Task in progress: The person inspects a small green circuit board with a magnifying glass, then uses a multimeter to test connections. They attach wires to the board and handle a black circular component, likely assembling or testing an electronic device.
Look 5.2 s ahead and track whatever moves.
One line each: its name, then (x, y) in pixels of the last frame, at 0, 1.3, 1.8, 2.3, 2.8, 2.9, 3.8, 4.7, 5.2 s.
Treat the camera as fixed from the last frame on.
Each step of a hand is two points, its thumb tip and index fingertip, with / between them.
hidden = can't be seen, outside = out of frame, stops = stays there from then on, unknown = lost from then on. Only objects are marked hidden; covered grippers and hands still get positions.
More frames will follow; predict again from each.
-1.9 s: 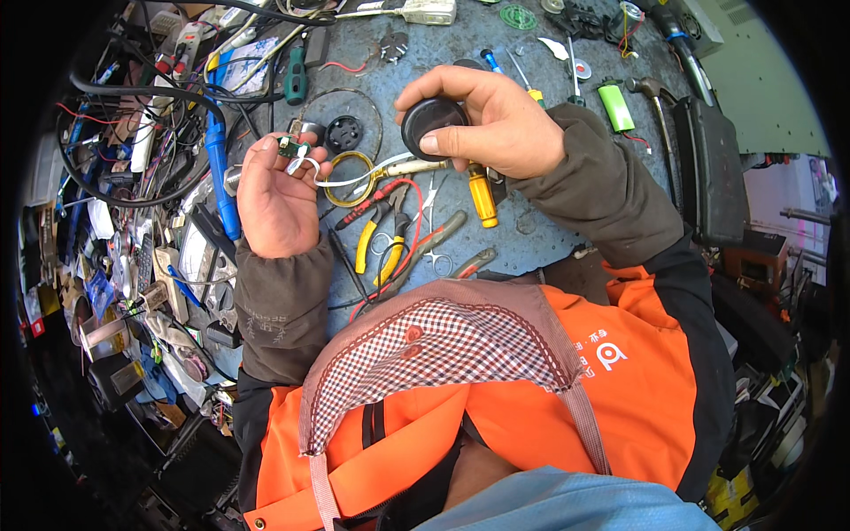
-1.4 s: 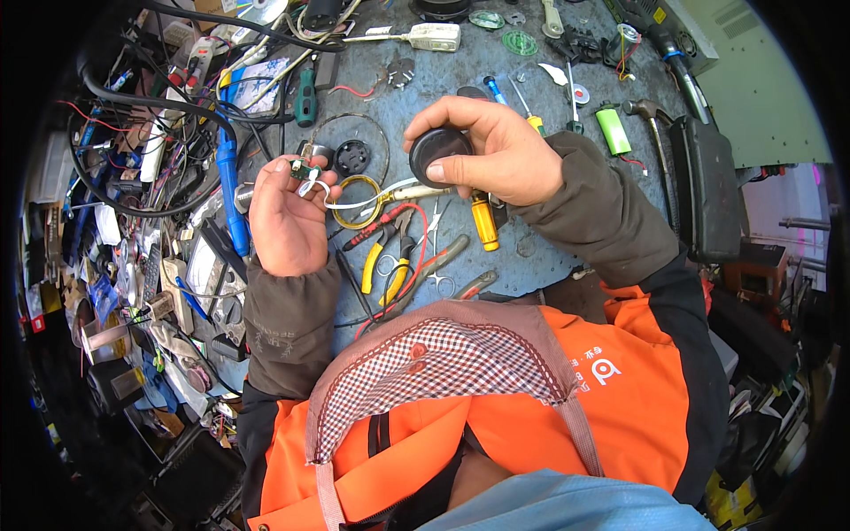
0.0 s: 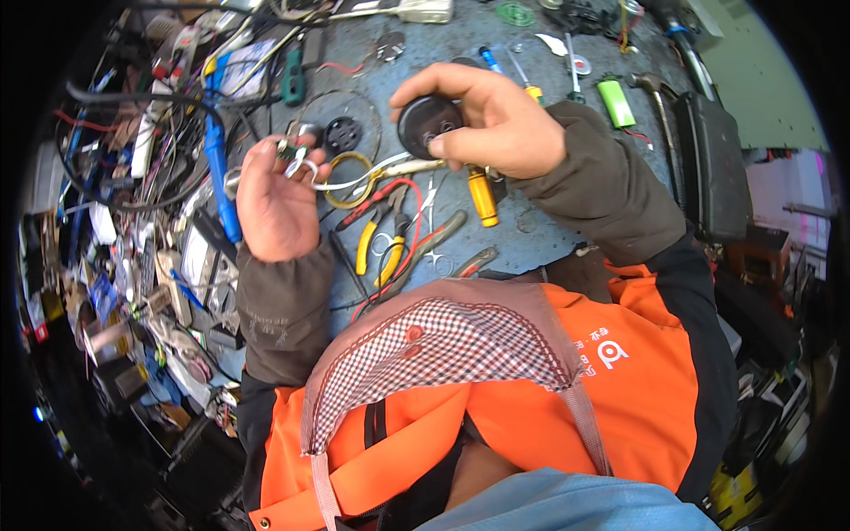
black round component with green underside: (430, 127) (432, 130) (432, 129) (430, 127) (428, 126) (428, 128) (427, 130) (424, 131) (429, 109)

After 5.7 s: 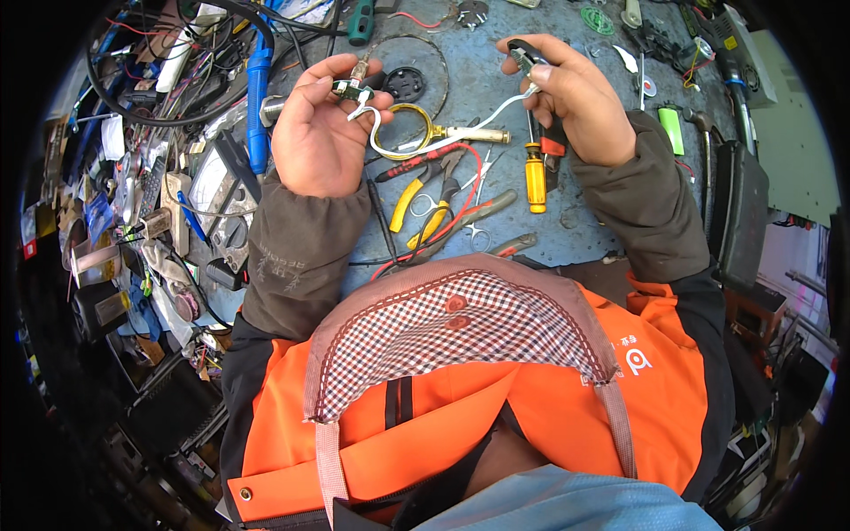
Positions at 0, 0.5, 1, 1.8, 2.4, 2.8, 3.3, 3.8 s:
small green circuit board: (351, 90) (345, 92) (350, 98) (362, 95) (353, 71) (337, 64) (345, 57) (331, 68)
black round component with green underside: (529, 64) (506, 85) (493, 99) (497, 102) (493, 122) (505, 103) (536, 75) (519, 76)
white ribbon cable: (425, 149) (418, 136) (412, 161) (416, 162) (402, 161) (388, 137) (399, 100) (396, 124)
left hand: (319, 83)/(347, 60) (310, 83)/(347, 63) (316, 85)/(355, 63) (325, 80)/(361, 72) (318, 91)/(351, 56) (299, 87)/(330, 45) (358, 80)/(325, 41) (356, 77)/(322, 44)
right hand: (534, 74)/(504, 53) (526, 67)/(491, 58) (505, 92)/(493, 59) (528, 106)/(494, 67) (515, 149)/(479, 99) (518, 134)/(485, 75) (542, 119)/(526, 44) (517, 123)/(516, 41)

